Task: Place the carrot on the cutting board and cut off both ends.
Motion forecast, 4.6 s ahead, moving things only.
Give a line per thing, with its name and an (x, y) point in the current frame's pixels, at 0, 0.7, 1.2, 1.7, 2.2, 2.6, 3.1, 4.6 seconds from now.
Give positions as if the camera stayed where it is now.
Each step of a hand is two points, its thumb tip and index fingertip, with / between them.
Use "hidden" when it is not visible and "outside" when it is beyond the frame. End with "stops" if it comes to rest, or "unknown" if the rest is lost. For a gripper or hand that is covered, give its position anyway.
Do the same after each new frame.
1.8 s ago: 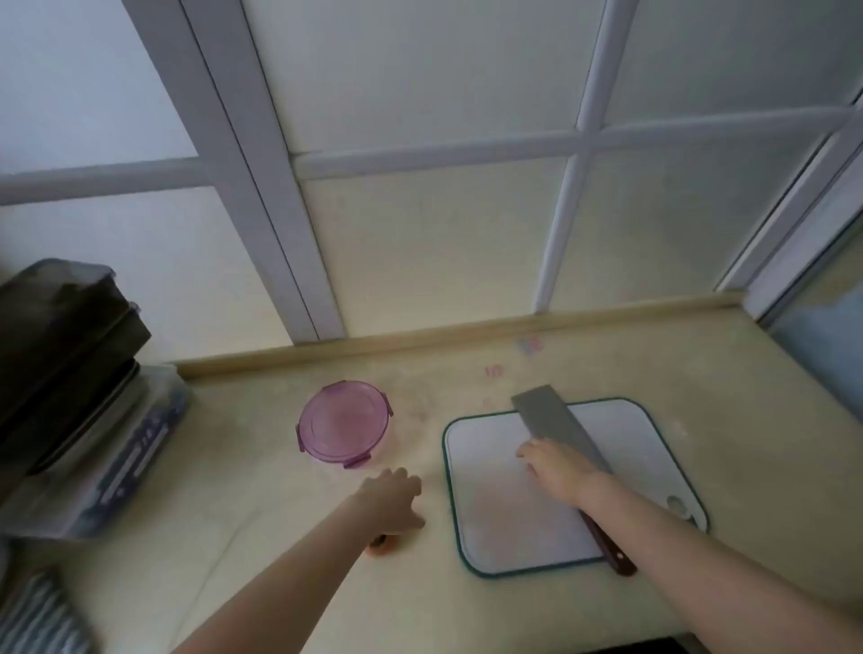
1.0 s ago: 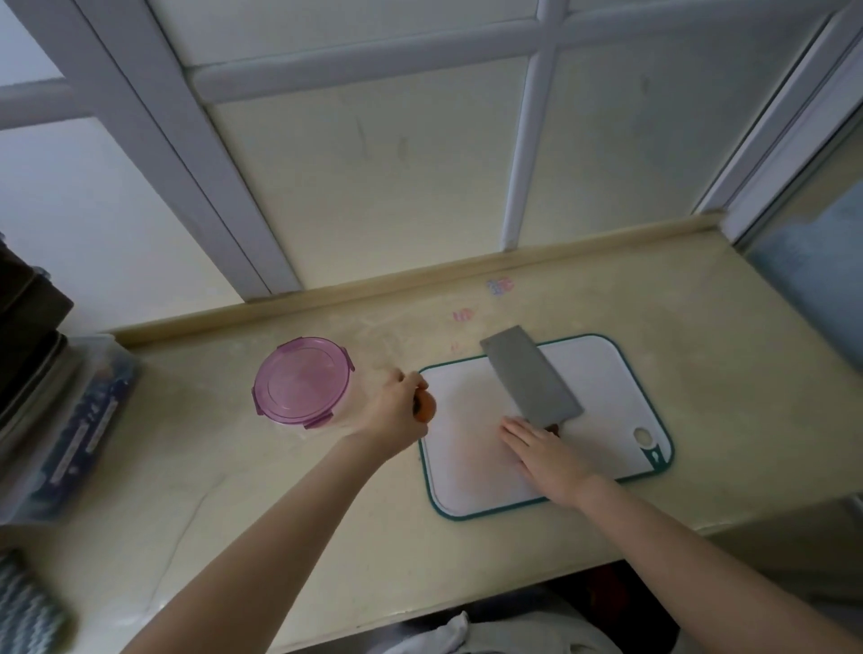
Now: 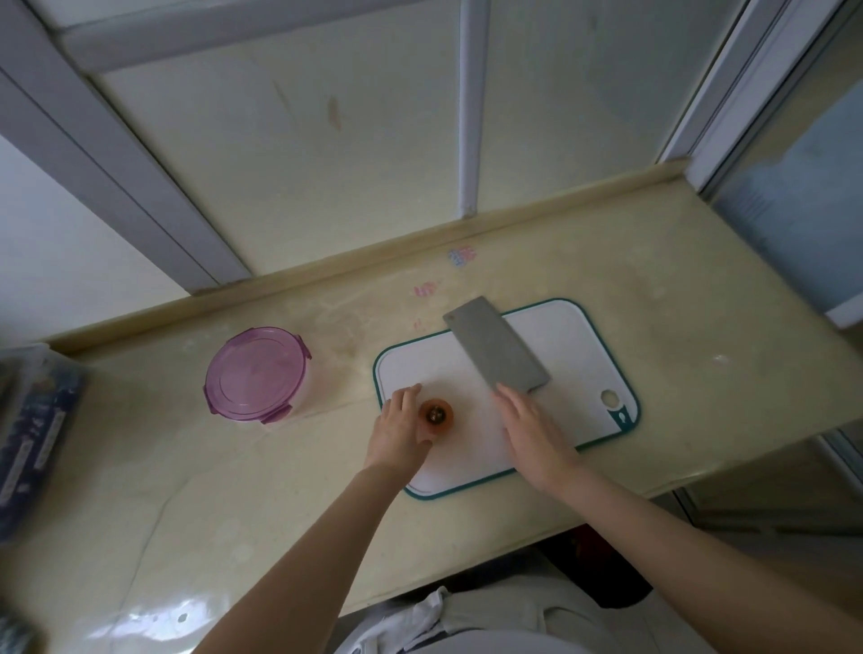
cleaver with wooden handle: (503, 357) (508, 353) (486, 363) (482, 369) (474, 393) (469, 401) (463, 397) (482, 425)
left hand: (426, 432)/(416, 379) (404, 436)/(397, 399) (433, 422)/(425, 389) (449, 425)/(429, 405) (458, 429)/(440, 399) stops
right hand: (504, 419)/(495, 381) (516, 397)/(534, 396) (495, 408)/(520, 435) (495, 401)/(521, 436) (499, 417)/(522, 466) (492, 424)/(520, 477) (486, 414)/(507, 463) (508, 454)/(538, 508)

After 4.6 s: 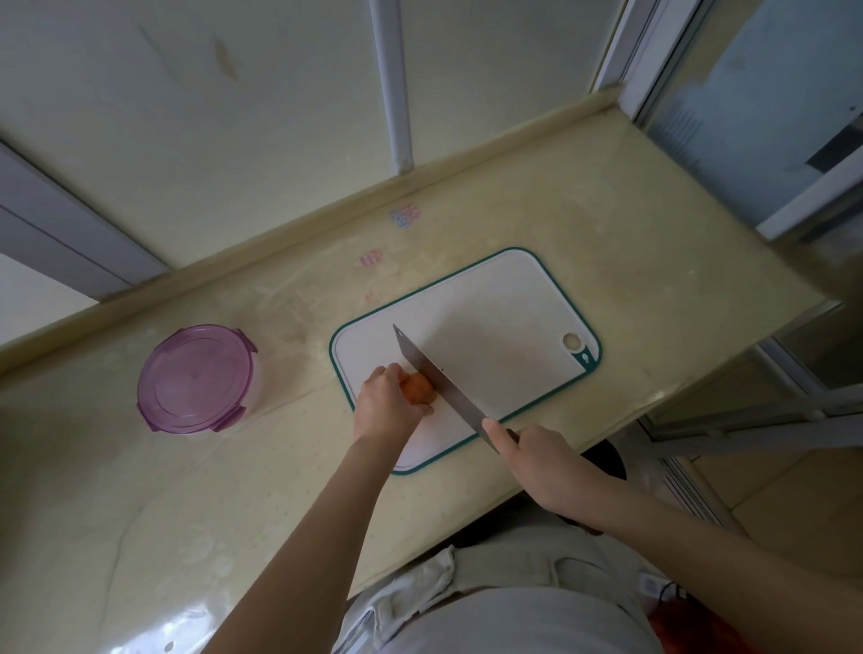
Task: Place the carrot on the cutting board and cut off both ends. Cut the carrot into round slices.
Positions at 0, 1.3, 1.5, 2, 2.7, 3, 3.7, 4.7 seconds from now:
carrot chunk: (417, 388) (419, 389) (423, 380) (408, 359) (408, 359) (410, 360) (410, 371) (412, 371)
cleaver with wooden handle: (452, 392) (471, 342) (488, 321) (502, 303) (443, 319) (444, 329) (428, 353) (421, 343)
carrot top with stem: hidden (468, 358) (470, 345) (464, 337) (377, 368) (334, 383) stops
left hand: (431, 401)/(406, 376) (436, 402)/(407, 367) (449, 386)/(418, 348) (450, 345)/(465, 329) (338, 392)/(340, 378) (420, 366)/(410, 334) (420, 376)/(403, 357) (422, 375)/(407, 357)
right hand: (483, 417)/(519, 465) (496, 370)/(522, 411) (514, 355)/(531, 401) (524, 341)/(541, 387) (469, 352)/(493, 397) (469, 357)/(492, 404) (461, 371)/(492, 421) (444, 343)/(471, 394)

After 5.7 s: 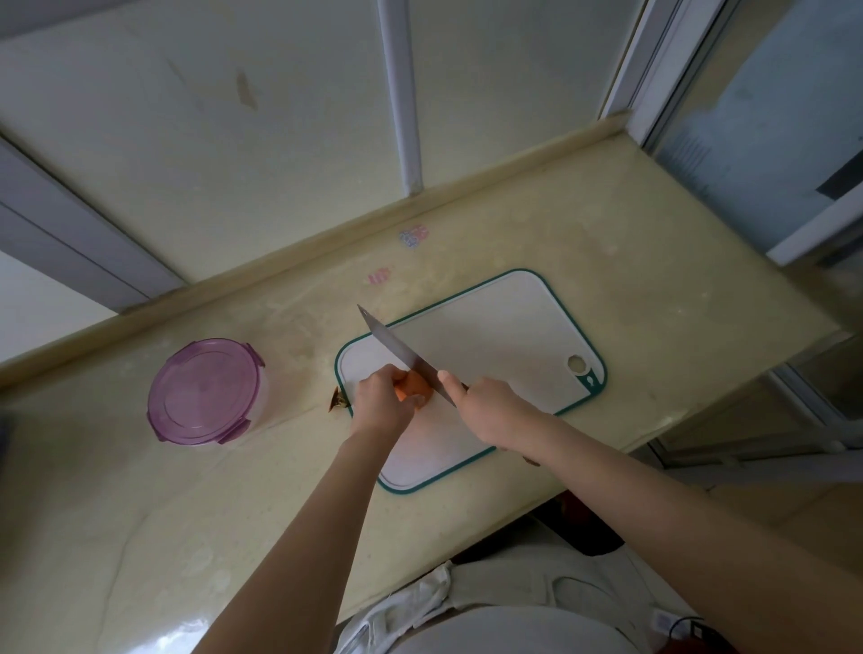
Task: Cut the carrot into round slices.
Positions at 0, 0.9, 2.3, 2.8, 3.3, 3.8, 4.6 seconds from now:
cleaver with wooden handle: (417, 364) (419, 365) (425, 362) (435, 373) (426, 367) (441, 383) (443, 369)
right hand: (446, 367)/(473, 415) (446, 378)/(476, 425) (450, 370)/(471, 412) (459, 383)/(488, 430) (462, 376)/(474, 395) (466, 395)/(488, 433) (469, 381)/(493, 428)

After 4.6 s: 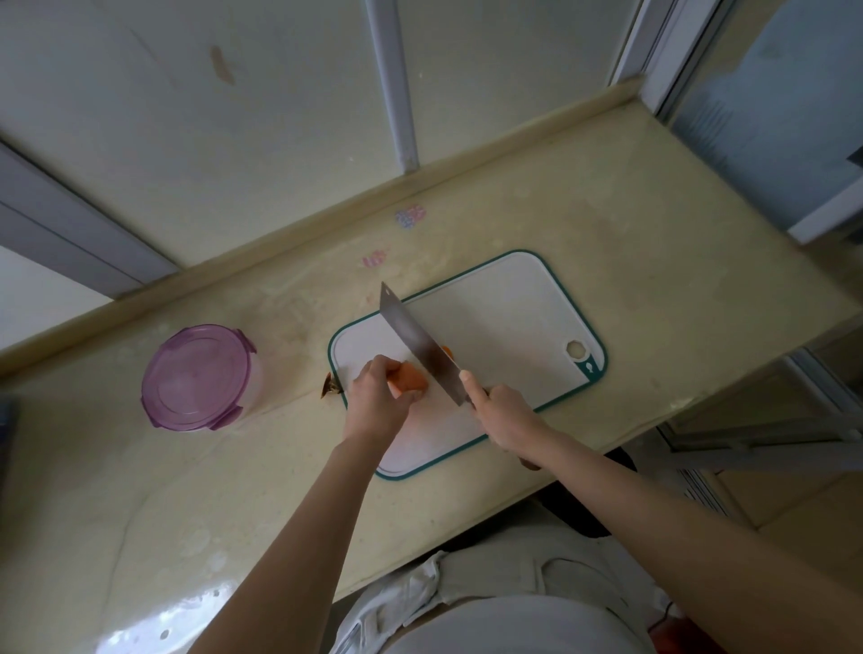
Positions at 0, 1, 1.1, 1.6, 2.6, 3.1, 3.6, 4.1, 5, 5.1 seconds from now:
cleaver with wooden handle: (433, 356) (428, 367) (430, 368) (417, 359) (426, 372) (401, 349) (413, 361) (403, 351) (423, 366) (425, 366)
right hand: (460, 368)/(484, 417) (457, 389)/(490, 438) (457, 391)/(490, 441) (438, 365)/(467, 417) (447, 378)/(479, 430) (425, 357)/(455, 401) (437, 373)/(469, 417) (434, 365)/(466, 406) (454, 384)/(486, 432) (455, 385)/(486, 434)

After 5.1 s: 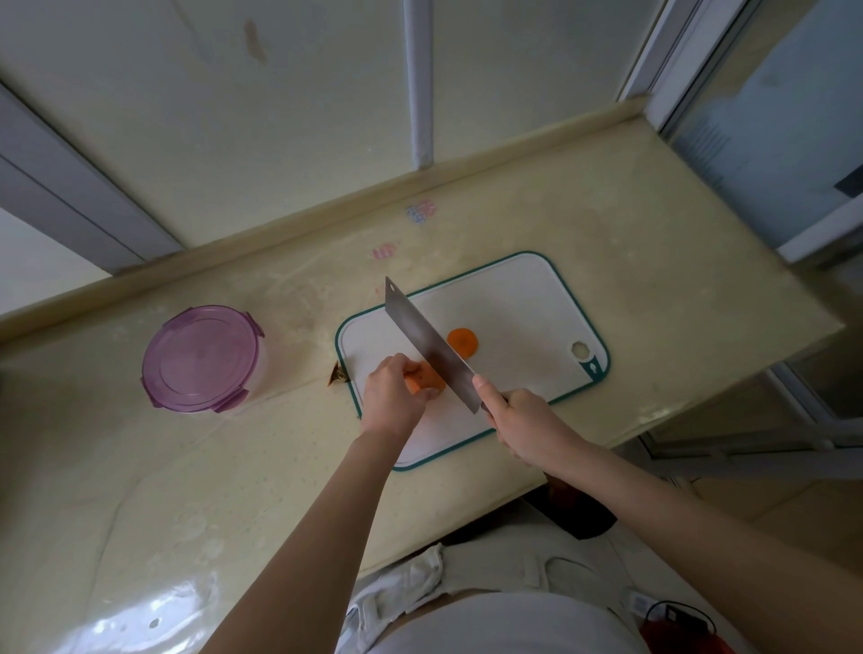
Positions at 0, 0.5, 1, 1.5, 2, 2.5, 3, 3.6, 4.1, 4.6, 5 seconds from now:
cleaver with wooden handle: (442, 356) (431, 351) (436, 356) (435, 357) (417, 341) (452, 370) (424, 349) (441, 337) (451, 335) (448, 350) (441, 354)
round carrot slice: hidden hidden hidden hidden hidden hidden (452, 353) (466, 350) (477, 347) stops
right hand: (472, 376)/(501, 425) (453, 354)/(480, 402) (456, 350)/(486, 409) (456, 361)/(483, 407) (437, 343)/(464, 387) (482, 381)/(519, 430) (452, 364)/(477, 408) (469, 348)/(496, 390) (479, 352)/(504, 398) (477, 370)/(505, 420) (468, 375)/(503, 426)

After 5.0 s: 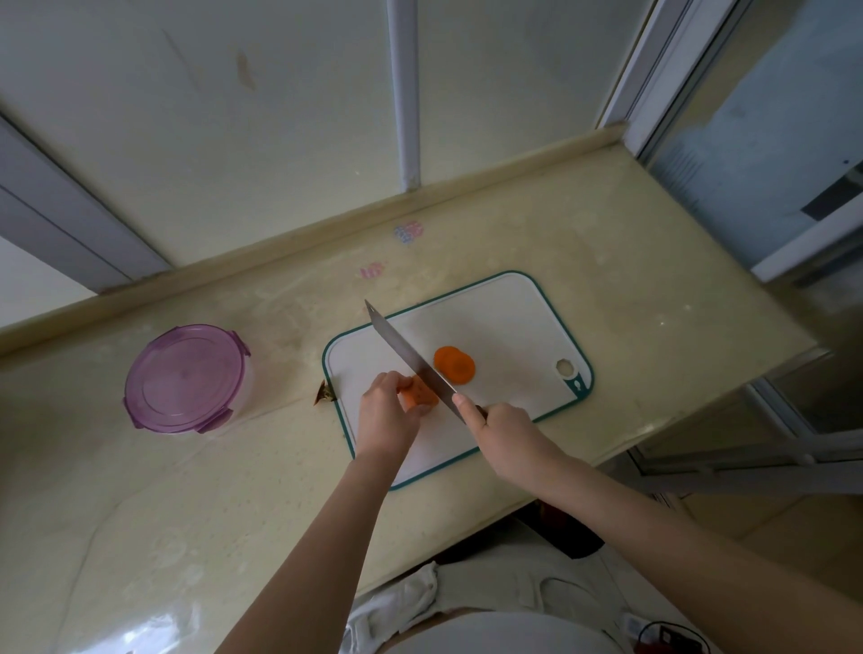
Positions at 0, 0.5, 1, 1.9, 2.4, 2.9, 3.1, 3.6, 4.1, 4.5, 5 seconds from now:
cleaver with wooden handle: (426, 372) (414, 354) (441, 380) (422, 362) (446, 391) (432, 381) (424, 371) (425, 372) (431, 385) (422, 368) (432, 357)
right hand: (452, 394)/(487, 444) (438, 355)/(453, 401) (466, 391)/(498, 444) (444, 373)/(467, 424) (476, 412)/(510, 462) (456, 399)/(481, 444) (452, 396)/(476, 438) (452, 391)/(482, 441) (451, 409)/(479, 454) (450, 384)/(476, 426) (457, 378)/(484, 426)

